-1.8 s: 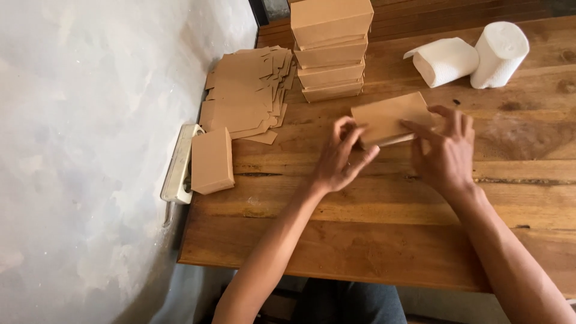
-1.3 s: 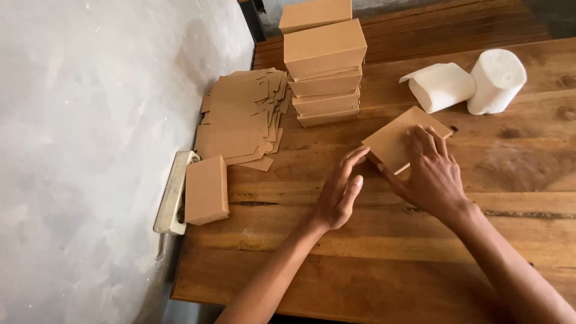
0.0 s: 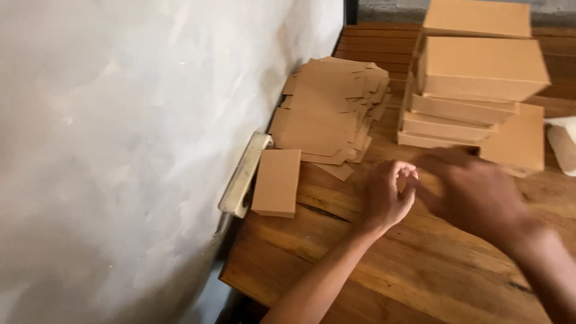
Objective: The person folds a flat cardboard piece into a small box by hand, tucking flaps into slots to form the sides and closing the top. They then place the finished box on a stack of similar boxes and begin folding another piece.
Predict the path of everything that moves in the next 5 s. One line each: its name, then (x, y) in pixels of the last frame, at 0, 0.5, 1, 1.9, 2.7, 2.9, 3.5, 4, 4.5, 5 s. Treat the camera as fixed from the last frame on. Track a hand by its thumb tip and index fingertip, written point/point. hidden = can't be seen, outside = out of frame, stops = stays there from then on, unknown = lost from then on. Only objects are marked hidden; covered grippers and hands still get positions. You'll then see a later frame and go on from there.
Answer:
flat die-cut cardboard box blank: (320, 112) (319, 105) (310, 103) (441, 152) (465, 294) (465, 294) (460, 279) (450, 253) (435, 244) (430, 246)
left hand: (410, 181)/(413, 176) (386, 178)/(387, 175) (391, 168)/(384, 169) (357, 158)/(360, 147) (390, 159)/(394, 155) (381, 155)/(384, 152) (472, 323)/(486, 239) (481, 299)/(479, 216) (468, 306)/(482, 229) (477, 315)/(487, 224)
right hand: (409, 185)/(409, 162) (313, 157)/(308, 136) (314, 112)/(326, 124) outside (422, 224)/(418, 197) (489, 240)/(489, 210) outside (547, 235)/(535, 202) (518, 227)/(524, 220) (517, 235)/(508, 237)

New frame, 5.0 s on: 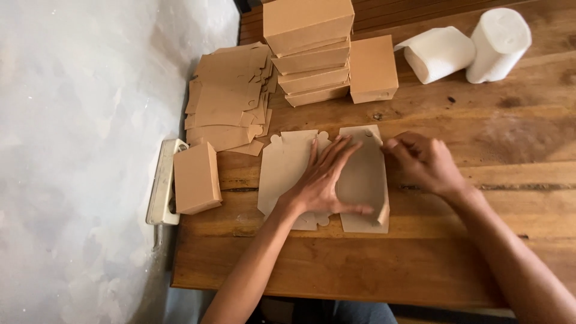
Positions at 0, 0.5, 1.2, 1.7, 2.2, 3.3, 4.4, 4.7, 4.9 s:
flat die-cut cardboard box blank: (326, 180) (317, 182) (319, 190) stops
left hand: (369, 219)/(363, 144) (371, 197)/(373, 156) (369, 218)/(366, 157) (369, 229)/(366, 157) (371, 228)/(366, 157) (366, 202)/(363, 151) (368, 189)/(364, 151) (367, 183)/(361, 147) (367, 183)/(361, 149)
right hand: (385, 144)/(384, 149) (370, 207)/(371, 178) (381, 244)/(411, 204) (371, 194)/(403, 148) (371, 147)/(407, 109) (377, 226)/(409, 190) (370, 140)/(404, 101) (375, 149)/(402, 112) (373, 167)/(401, 130)

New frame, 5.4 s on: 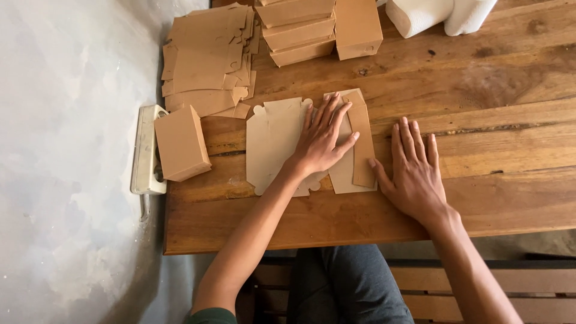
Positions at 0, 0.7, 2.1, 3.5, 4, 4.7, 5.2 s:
right hand: (368, 162)/(395, 128) (363, 123)/(388, 83) (372, 183)/(393, 148) (361, 117)/(383, 83) (368, 173)/(389, 134) (366, 128)/(381, 90) (357, 88)/(377, 55)

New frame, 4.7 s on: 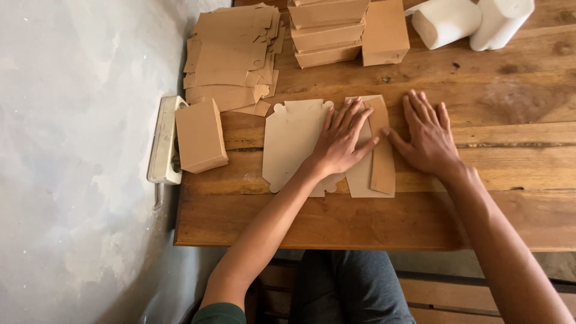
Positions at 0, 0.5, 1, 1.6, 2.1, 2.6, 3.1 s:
flat die-cut cardboard box blank: (328, 147) (326, 149) (328, 147) (327, 148) (328, 148) (342, 143) (350, 142)
left hand: (377, 141)/(371, 109) (376, 139)/(369, 110) (378, 140)/(373, 108) (376, 142)/(371, 111) (348, 132)/(358, 95) (286, 83)/(300, 72) (214, 58)/(244, 42)
right hand: (385, 135)/(403, 98) (379, 94)/(400, 63) (383, 143)/(396, 103) (385, 177)/(396, 138) (395, 159)/(367, 133) (434, 131)/(430, 124) (417, 130)/(411, 132)

